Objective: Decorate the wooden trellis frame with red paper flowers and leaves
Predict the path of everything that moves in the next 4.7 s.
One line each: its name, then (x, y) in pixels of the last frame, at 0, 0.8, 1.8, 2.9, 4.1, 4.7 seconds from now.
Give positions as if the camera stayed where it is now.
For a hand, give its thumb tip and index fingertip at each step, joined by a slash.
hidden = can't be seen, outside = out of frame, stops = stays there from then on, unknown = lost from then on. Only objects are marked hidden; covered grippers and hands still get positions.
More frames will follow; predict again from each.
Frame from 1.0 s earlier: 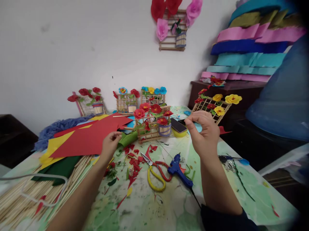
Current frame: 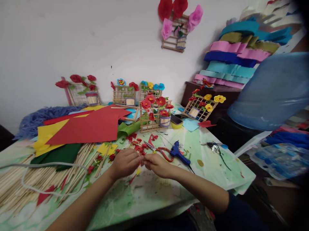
left hand: (140, 160)/(144, 160) (143, 159)/(148, 150) (138, 154)/(143, 151) (145, 154)/(143, 154) (146, 159)/(143, 158) (140, 151)/(139, 151)
right hand: (146, 165)/(144, 169) (148, 154)/(146, 150) (160, 141)/(159, 145) (146, 155)/(144, 155) (142, 160)/(146, 162) (145, 156)/(145, 159)

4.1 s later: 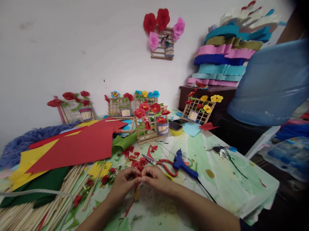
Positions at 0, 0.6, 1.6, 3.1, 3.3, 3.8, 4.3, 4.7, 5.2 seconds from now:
wooden trellis frame with red paper flowers: (151, 126) (151, 126) (151, 126) (153, 123) (154, 120) (150, 111) (150, 121) (150, 122) (147, 119)
left hand: (143, 178)/(140, 177) (136, 167)/(135, 167) (133, 165)/(131, 164) (141, 129)/(141, 126) (142, 128)/(143, 125) (136, 124)/(139, 119) (137, 126)/(138, 124) stops
right hand: (138, 180)/(144, 181) (142, 174)/(143, 177) (145, 171)/(146, 174) (183, 161)/(182, 166) (182, 159)/(180, 164) (180, 161)/(179, 165) (181, 163)/(180, 166) (180, 163)/(179, 166) (177, 163)/(176, 167)

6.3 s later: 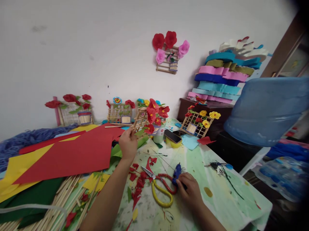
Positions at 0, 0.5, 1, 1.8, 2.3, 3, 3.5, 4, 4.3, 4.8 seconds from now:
wooden trellis frame with red paper flowers: (148, 123) (150, 126) (153, 134) stops
left hand: (134, 132)/(137, 129) (138, 134)/(140, 129) (141, 139)/(141, 135) (146, 135)/(145, 134) (146, 135)/(144, 134) (129, 133)/(131, 135) (129, 157)/(133, 162) (141, 183)/(143, 205) (143, 195)/(141, 198) (133, 203)/(136, 201)
right hand: (177, 180)/(177, 184) (178, 180)/(177, 184) (179, 180)/(178, 184) (182, 179)/(181, 185) (183, 179)/(182, 185) (182, 181)/(180, 185) (165, 182)/(163, 185) (143, 194)/(138, 192) (148, 173)/(149, 178) (140, 171)/(139, 161)

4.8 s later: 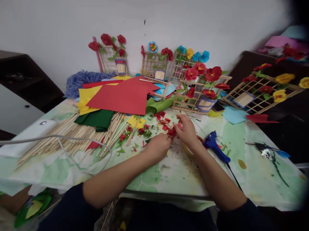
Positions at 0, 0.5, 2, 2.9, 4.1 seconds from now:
left hand: (166, 145)/(168, 145) (164, 139)/(168, 138) (170, 134)/(172, 129) (147, 114)/(145, 115) (149, 122)/(150, 119)
right hand: (175, 125)/(175, 116) (173, 130)/(171, 122) (174, 131)/(173, 133) (176, 130)/(176, 129) (173, 131)/(172, 131)

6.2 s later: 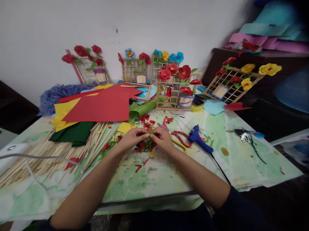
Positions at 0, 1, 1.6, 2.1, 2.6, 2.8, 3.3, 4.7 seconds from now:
small green paper leaf: (151, 132) (160, 125) (151, 133) (151, 134) (152, 133) (152, 132) (151, 132) (154, 130)
left hand: (150, 135)/(148, 136) (153, 143)/(152, 144) (149, 134)/(149, 134) (150, 135)/(149, 135) (153, 138)/(153, 136) (152, 138)/(152, 137) (153, 138)/(151, 134) (152, 137)/(149, 137)
right hand: (151, 134)/(154, 138) (160, 128)/(163, 131) (153, 136)/(153, 137) (151, 135)/(153, 138) (153, 134)/(154, 136) (153, 134)/(154, 136) (152, 134)/(153, 136) (154, 131)/(158, 135)

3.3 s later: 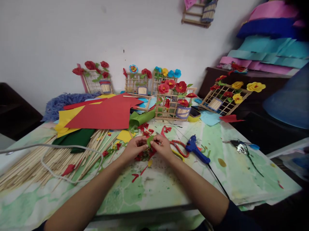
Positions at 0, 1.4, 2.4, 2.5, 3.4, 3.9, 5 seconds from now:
scissors with yellow and red handles: (176, 147) (176, 147) (168, 146) (168, 147) (169, 142) (171, 139) (168, 144)
small green paper leaf: (150, 141) (152, 138) (119, 124) (121, 125) (153, 153) (151, 147) (159, 147)
left hand: (151, 146)/(150, 142) (151, 145)/(148, 145) (123, 126)/(120, 125) (125, 128)/(123, 127) (154, 156)/(153, 157) (155, 151)/(150, 149) (157, 151)/(155, 153)
right hand: (151, 142)/(152, 144) (153, 139)/(156, 143) (173, 151)/(173, 146) (173, 147)/(174, 141) unknown

